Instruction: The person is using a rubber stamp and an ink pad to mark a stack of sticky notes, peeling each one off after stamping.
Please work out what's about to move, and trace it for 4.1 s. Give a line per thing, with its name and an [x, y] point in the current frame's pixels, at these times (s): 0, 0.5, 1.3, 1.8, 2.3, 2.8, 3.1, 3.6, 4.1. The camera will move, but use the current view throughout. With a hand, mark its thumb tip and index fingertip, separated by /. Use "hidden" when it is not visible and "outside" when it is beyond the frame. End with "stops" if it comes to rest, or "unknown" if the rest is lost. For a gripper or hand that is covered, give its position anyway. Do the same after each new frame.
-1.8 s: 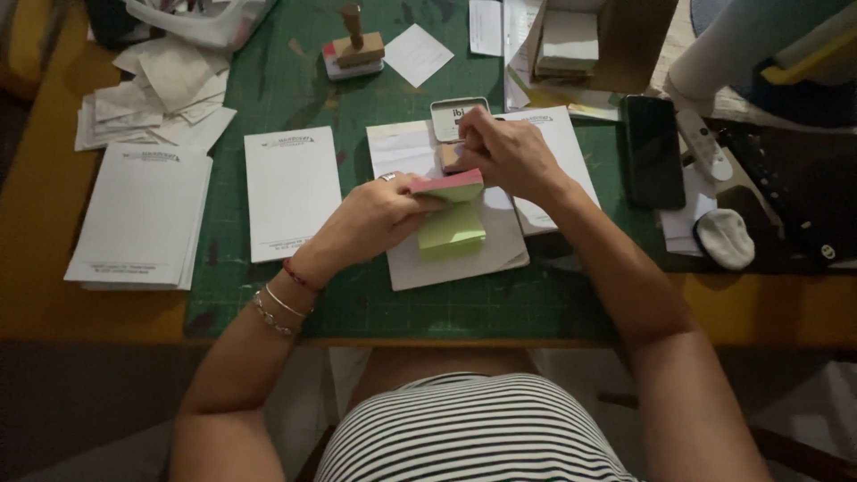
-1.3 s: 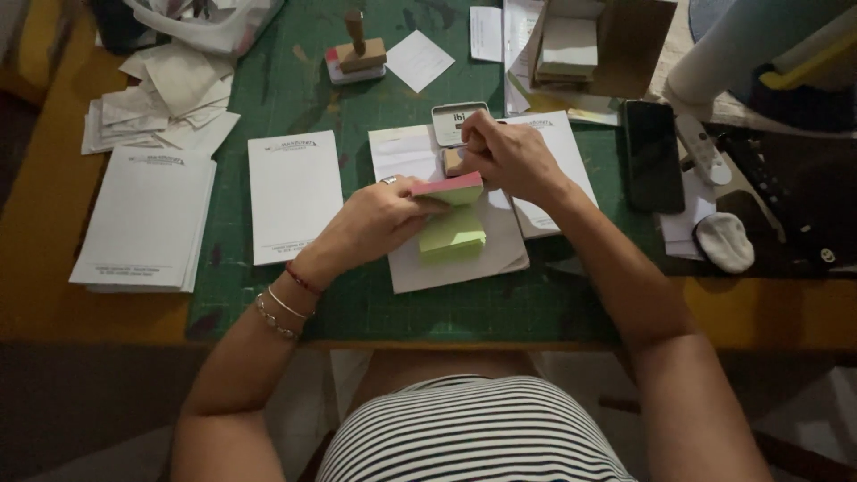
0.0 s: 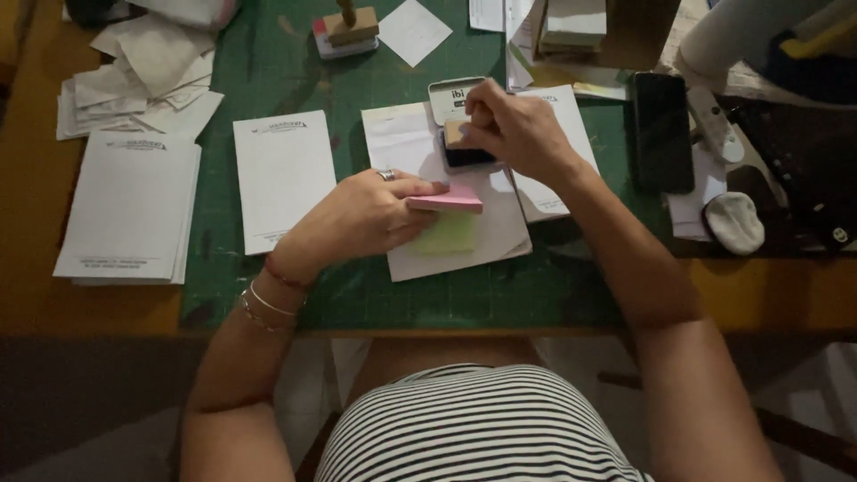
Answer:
wooden rubber stamp: [466, 129] [467, 138] [545, 139] [462, 231] [457, 235] [462, 223] [477, 231] [478, 231] [498, 211]
pink and green sticky note pad: [446, 216] [445, 215] [450, 197] [451, 195] [450, 187] stops
left hand: [431, 222]/[429, 216] [425, 218]/[453, 195] [432, 201]/[438, 181] [433, 208]/[434, 204] [433, 203]/[436, 196] [434, 208]/[454, 185] [425, 211]/[452, 191] [425, 206]/[454, 188] [430, 213]/[451, 184]
right hand: [465, 133]/[477, 108] [469, 137]/[478, 118] [559, 126]/[586, 101] [462, 224]/[471, 216] [453, 230]/[464, 218] [459, 225]/[463, 212] [486, 220]/[487, 207] [486, 218]/[490, 208] [508, 194]/[514, 182]

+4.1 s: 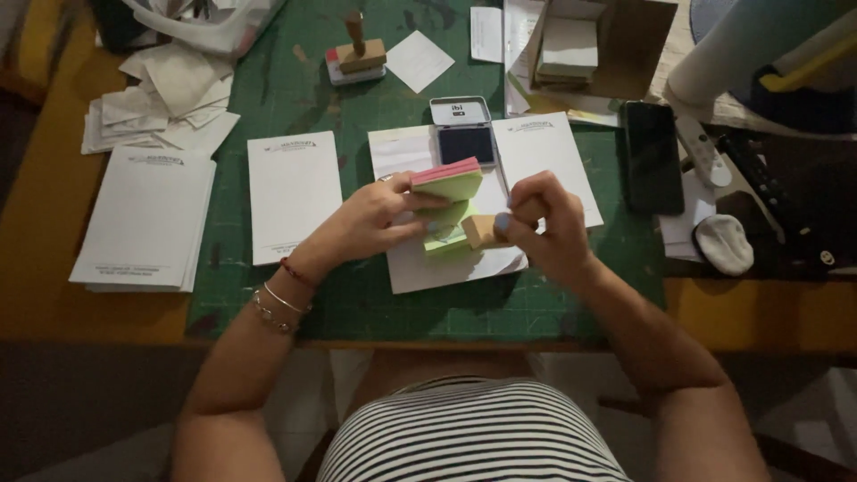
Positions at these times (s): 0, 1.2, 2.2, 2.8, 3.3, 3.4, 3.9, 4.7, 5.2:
wooden rubber stamp: [495, 228] [548, 177] [521, 211] [524, 276] [524, 276] [524, 277] [522, 274] [519, 254] [521, 257]
left hand: [431, 229]/[451, 201] [439, 255]/[450, 212] [435, 253]/[452, 210] [434, 247]/[451, 207] [440, 249]/[452, 206] [441, 246]/[452, 204] [435, 228]/[439, 221] [423, 199]/[443, 189] [420, 195]/[451, 176]
right hand: [505, 212]/[510, 200] [559, 164]/[566, 151] [533, 196]/[523, 172] [517, 270]/[470, 244] [515, 268]/[467, 238] [518, 263]/[470, 233] [521, 262]/[471, 228] [516, 242]/[477, 190] [518, 248]/[474, 198]

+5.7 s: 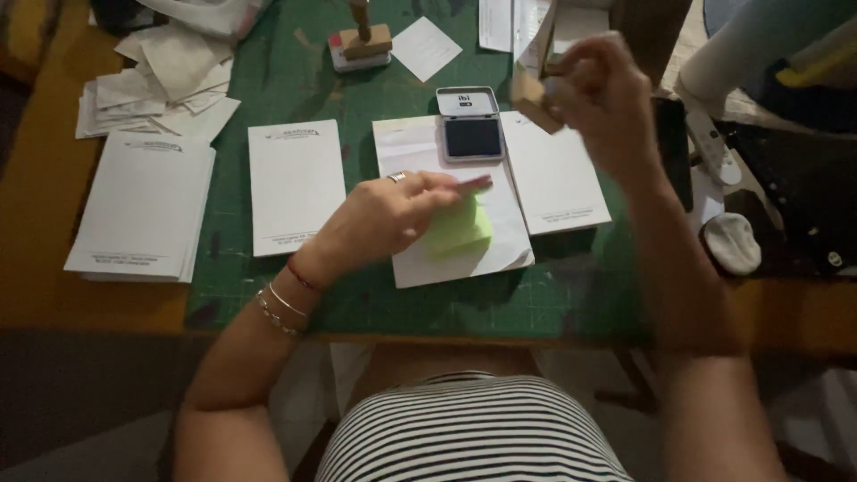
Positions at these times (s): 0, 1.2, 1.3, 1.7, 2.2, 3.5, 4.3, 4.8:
wooden rubber stamp: [542, 96] [466, 134] [465, 133] [461, 138] stops
left hand: [432, 214]/[455, 199] [441, 226]/[466, 208] [442, 223]/[469, 205] [441, 221]/[468, 204] [439, 218]/[465, 196] [441, 206]/[474, 175] [440, 200]/[477, 178] [425, 192]/[453, 168]
right hand: [559, 81]/[563, 62] [472, 137]/[477, 114] [470, 138]/[479, 114] [469, 136]/[473, 119] [466, 139]/[467, 119] stops

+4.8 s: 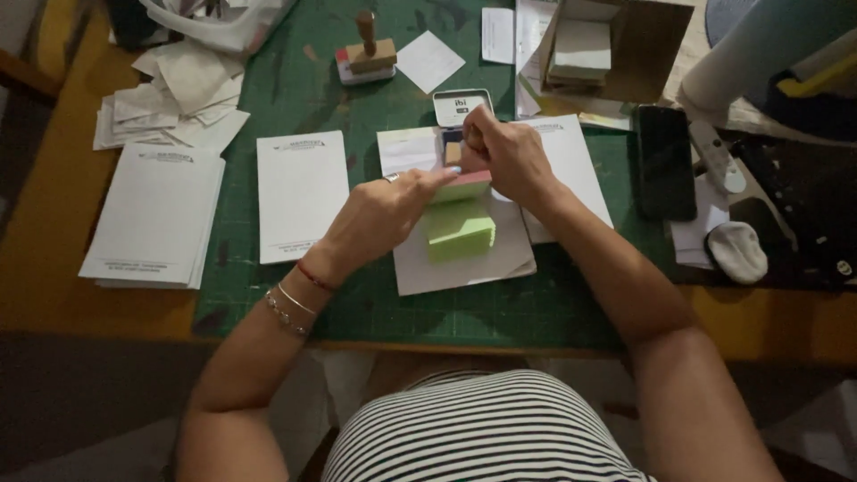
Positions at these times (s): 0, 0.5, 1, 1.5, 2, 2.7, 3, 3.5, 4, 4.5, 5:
wooden rubber stamp: [461, 149] [464, 146] [463, 147] [466, 140] [463, 150] [465, 146] [465, 146] [556, 200] [468, 254] [460, 257] [494, 243]
pink and green sticky note pad: [459, 214] [457, 211] [456, 229] [453, 230] [464, 228] [463, 222] [463, 223] [462, 223] [457, 211] stops
left hand: [428, 198]/[455, 174] [436, 204]/[451, 196] [436, 227]/[460, 202] [447, 229]/[450, 196] [447, 235]/[463, 202] [441, 230]/[456, 214] [444, 226]/[460, 212] [441, 228]/[453, 220] [440, 227]/[458, 219] [443, 225]/[456, 217] [435, 227]/[461, 208]
right hand: [471, 150]/[471, 130] [472, 142]/[472, 129] [466, 142]/[475, 132] [475, 133]/[480, 125] [466, 144]/[476, 132] [471, 149]/[475, 127] [472, 145]/[476, 121] [568, 187]/[591, 180] [469, 250]/[481, 242] [464, 247]/[474, 245] [502, 231]/[510, 227]

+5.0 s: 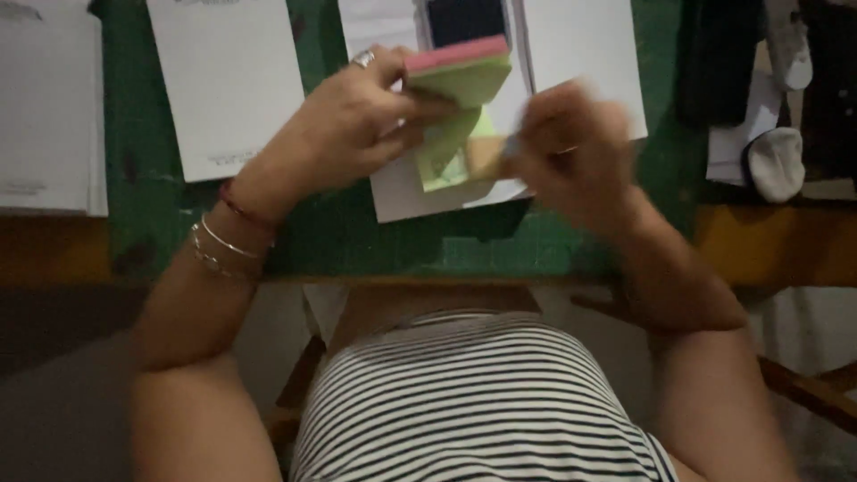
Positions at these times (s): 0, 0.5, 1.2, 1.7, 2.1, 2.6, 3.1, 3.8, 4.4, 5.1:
wooden rubber stamp: [501, 154] [577, 118] [571, 118] [573, 122] [587, 105] [474, 11] [465, 17] [577, 141] [458, 168] [469, 168]
pink and green sticky note pad: [455, 110] [457, 117] [457, 118] [459, 118] [459, 121] [470, 139] [476, 152] [456, 132] [454, 111] [456, 113]
left hand: [422, 130]/[457, 103] [435, 195]/[454, 107] [433, 176]/[454, 107] [428, 100]/[444, 81] [436, 122]/[427, 133] [454, 158]/[445, 155] [448, 157]/[428, 164] [435, 123]/[453, 103] [433, 126]/[443, 126] [434, 141]/[467, 119]
right hand: [512, 137]/[526, 134] [590, 100]/[627, 92] [586, 100]/[613, 88] [585, 101]/[616, 92] [606, 88]/[643, 73] outside [474, 6]/outside [576, 120]/[626, 104] [457, 162]/[472, 151] [460, 170]/[484, 153]

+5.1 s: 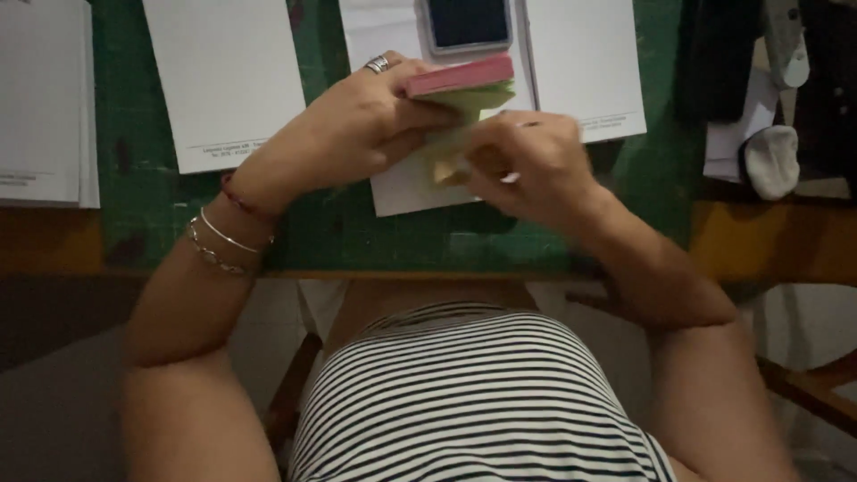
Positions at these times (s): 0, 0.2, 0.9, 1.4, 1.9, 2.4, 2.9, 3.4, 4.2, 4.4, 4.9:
wooden rubber stamp: [469, 165] [553, 140] [567, 130] [572, 124] [574, 122] [576, 120] [575, 21] [463, 11] [461, 5] outside [460, 4]
pink and green sticky note pad: [455, 110] [454, 115] [455, 126] [455, 117] [456, 117] [456, 114] [472, 132] [474, 143] [471, 136] [466, 130] [463, 126]
left hand: [433, 137]/[467, 115] [427, 140]/[458, 113] [433, 176]/[457, 112] [422, 132]/[438, 118] [432, 180]/[447, 107] [437, 135]/[442, 95] [433, 116]/[475, 99] [447, 135]/[454, 129] [441, 155]/[468, 99] [439, 157]/[466, 87] [431, 141]/[452, 95]
right hand: [460, 167]/[483, 150] [563, 123]/[593, 119] [583, 114]/[607, 106] [587, 106]/[614, 99] [590, 104]/[616, 98] [592, 101]/[617, 95] [593, 2]/outside outside outside outside outside

